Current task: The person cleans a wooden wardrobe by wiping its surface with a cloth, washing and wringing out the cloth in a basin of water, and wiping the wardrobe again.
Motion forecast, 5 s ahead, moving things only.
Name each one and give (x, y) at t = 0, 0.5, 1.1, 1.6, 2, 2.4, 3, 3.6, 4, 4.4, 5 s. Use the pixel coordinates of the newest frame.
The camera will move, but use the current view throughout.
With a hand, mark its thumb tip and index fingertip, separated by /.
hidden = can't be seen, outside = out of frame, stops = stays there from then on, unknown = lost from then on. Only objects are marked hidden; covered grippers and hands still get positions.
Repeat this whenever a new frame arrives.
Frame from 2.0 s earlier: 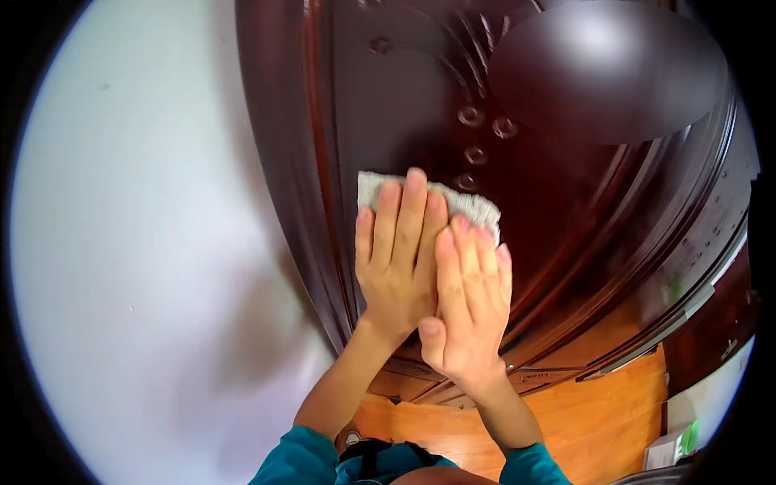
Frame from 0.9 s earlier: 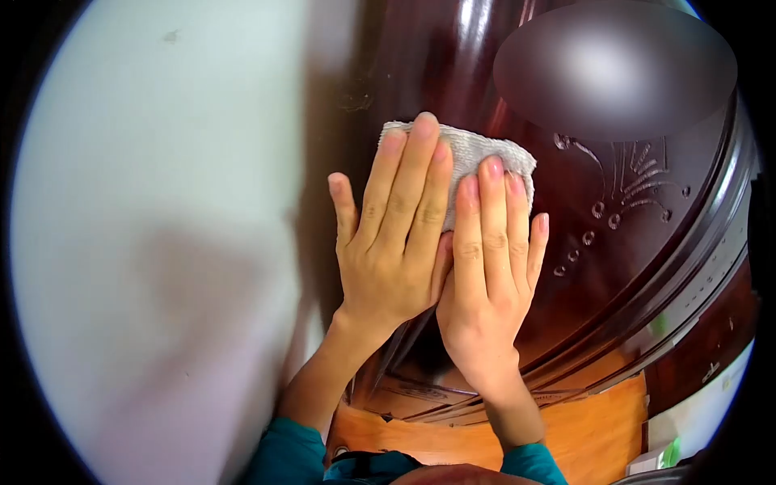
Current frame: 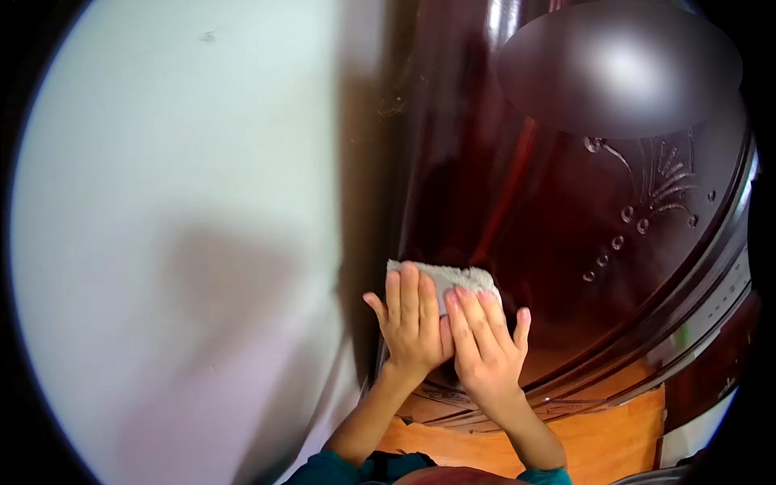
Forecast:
white cleaning cloth: (444, 292) (544, 246) (615, 241) (631, 251) (624, 275) (617, 291) (624, 303) (566, 287) (552, 279) (622, 298) (459, 299)
left hand: (447, 311)/(417, 275) (546, 276)/(537, 215) (614, 271)/(617, 214) (626, 284)/(634, 231) (622, 308)/(627, 259) (612, 309)/(627, 278) (623, 325)/(627, 273) (554, 299)/(562, 261) (549, 297)/(547, 256) (606, 318)/(623, 285) (451, 304)/(429, 279)
right hand: (458, 326)/(457, 297) (546, 297)/(558, 257) (614, 296)/(633, 251) (625, 303)/(645, 267) (615, 317)/(628, 288) (610, 334)/(622, 305) unknown

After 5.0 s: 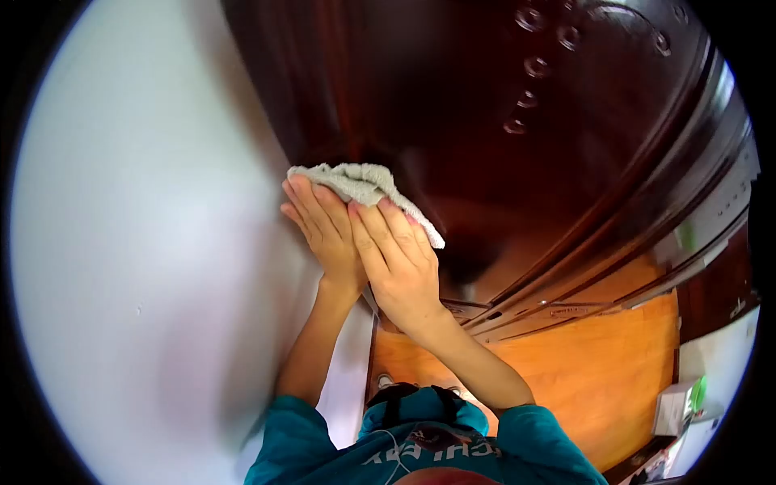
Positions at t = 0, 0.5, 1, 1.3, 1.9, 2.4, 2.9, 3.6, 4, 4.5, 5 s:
white cleaning cloth: (366, 196) (520, 218) (558, 221) (631, 167) (522, 252) (460, 266) (462, 252) (399, 226) (397, 264) (393, 246) (420, 281)
left hand: (363, 205)/(315, 181) (514, 230)/(519, 196) (552, 234)/(556, 207) (626, 187)/(633, 145) (507, 267)/(522, 243) (454, 276)/(448, 257) (450, 267)/(447, 241) (390, 244)/(368, 219) (396, 275)/(376, 259) (394, 257)/(367, 240) (421, 292)/(403, 271)
right hand: (375, 247)/(366, 212) (511, 260)/(519, 230) (549, 264)/(555, 235) (612, 222)/(628, 184) (512, 284)/(516, 261) (473, 300)/(470, 278) (463, 277)/(462, 252) (400, 257)/(390, 225) (400, 288)/(391, 263) (398, 276)/(388, 247) (427, 304)/(417, 283)

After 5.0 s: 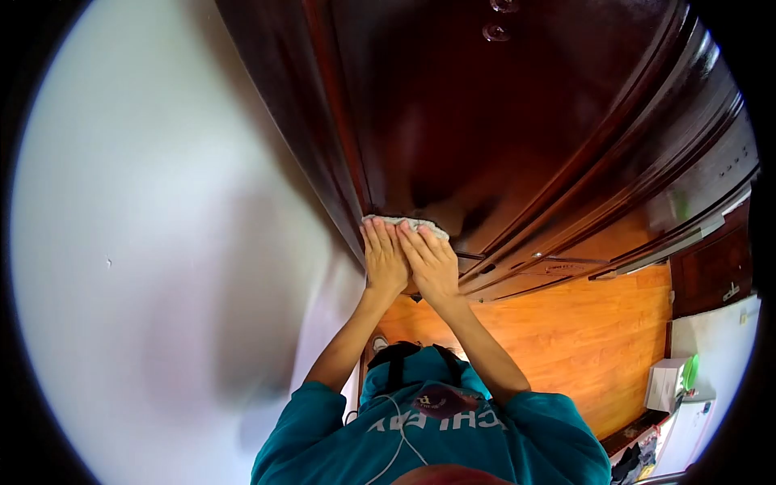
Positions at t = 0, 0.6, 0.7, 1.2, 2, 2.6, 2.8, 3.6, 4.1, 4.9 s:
white cleaning cloth: (405, 229) (481, 218) (485, 214) (490, 222) (478, 180) (475, 210) stops
left hand: (407, 242)/(386, 219) (469, 235)/(477, 207) (468, 232)/(478, 205) (473, 242)/(483, 214) (206, 178)/(217, 120) (86, 253)/(70, 188) (83, 246)/(65, 181) (95, 283)/(61, 205) (89, 281)/(53, 195) (97, 311)/(52, 202)
right hand: (413, 254)/(402, 231) (478, 243)/(480, 219) (481, 239)/(485, 213) (484, 249)/(487, 224) (475, 202)/(478, 169) (473, 223)/(481, 199) stops

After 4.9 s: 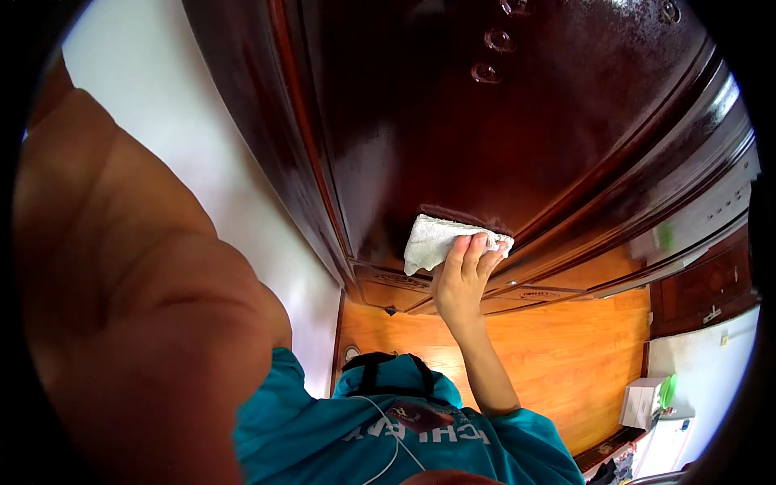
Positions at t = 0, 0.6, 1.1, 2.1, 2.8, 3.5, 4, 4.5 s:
white cleaning cloth: (451, 244) (450, 243) (461, 219) (448, 237) (507, 234) (523, 234) (472, 261) (425, 263)
left hand: (91, 359)/(37, 255) (138, 361)/(66, 246) (442, 256)/(447, 225) (433, 255)/(441, 232) (487, 256)/(498, 229) (506, 258)/(521, 233) (453, 276)/(464, 258) (411, 273)/(414, 259)
right hand: (448, 253)/(453, 234) (450, 252)/(453, 233) (439, 251)/(450, 219) (447, 261)/(444, 239) (502, 258)/(506, 233) (510, 259)/(517, 237) (465, 283)/(466, 263) (426, 284)/(421, 264)

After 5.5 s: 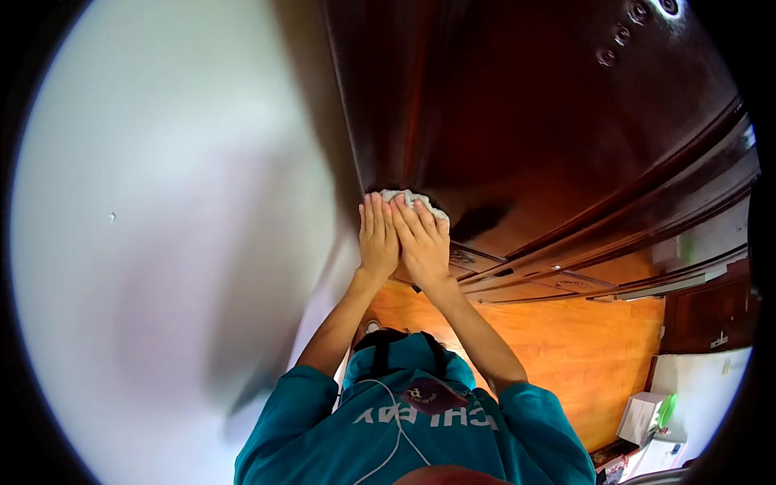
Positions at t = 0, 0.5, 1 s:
white cleaning cloth: (410, 206) (390, 189) (394, 184)
left hand: (394, 222)/(384, 200) (377, 213)/(370, 189) (386, 201)/(374, 178)
right hand: (405, 232)/(394, 206) (389, 220)/(382, 191) (395, 215)/(387, 186)

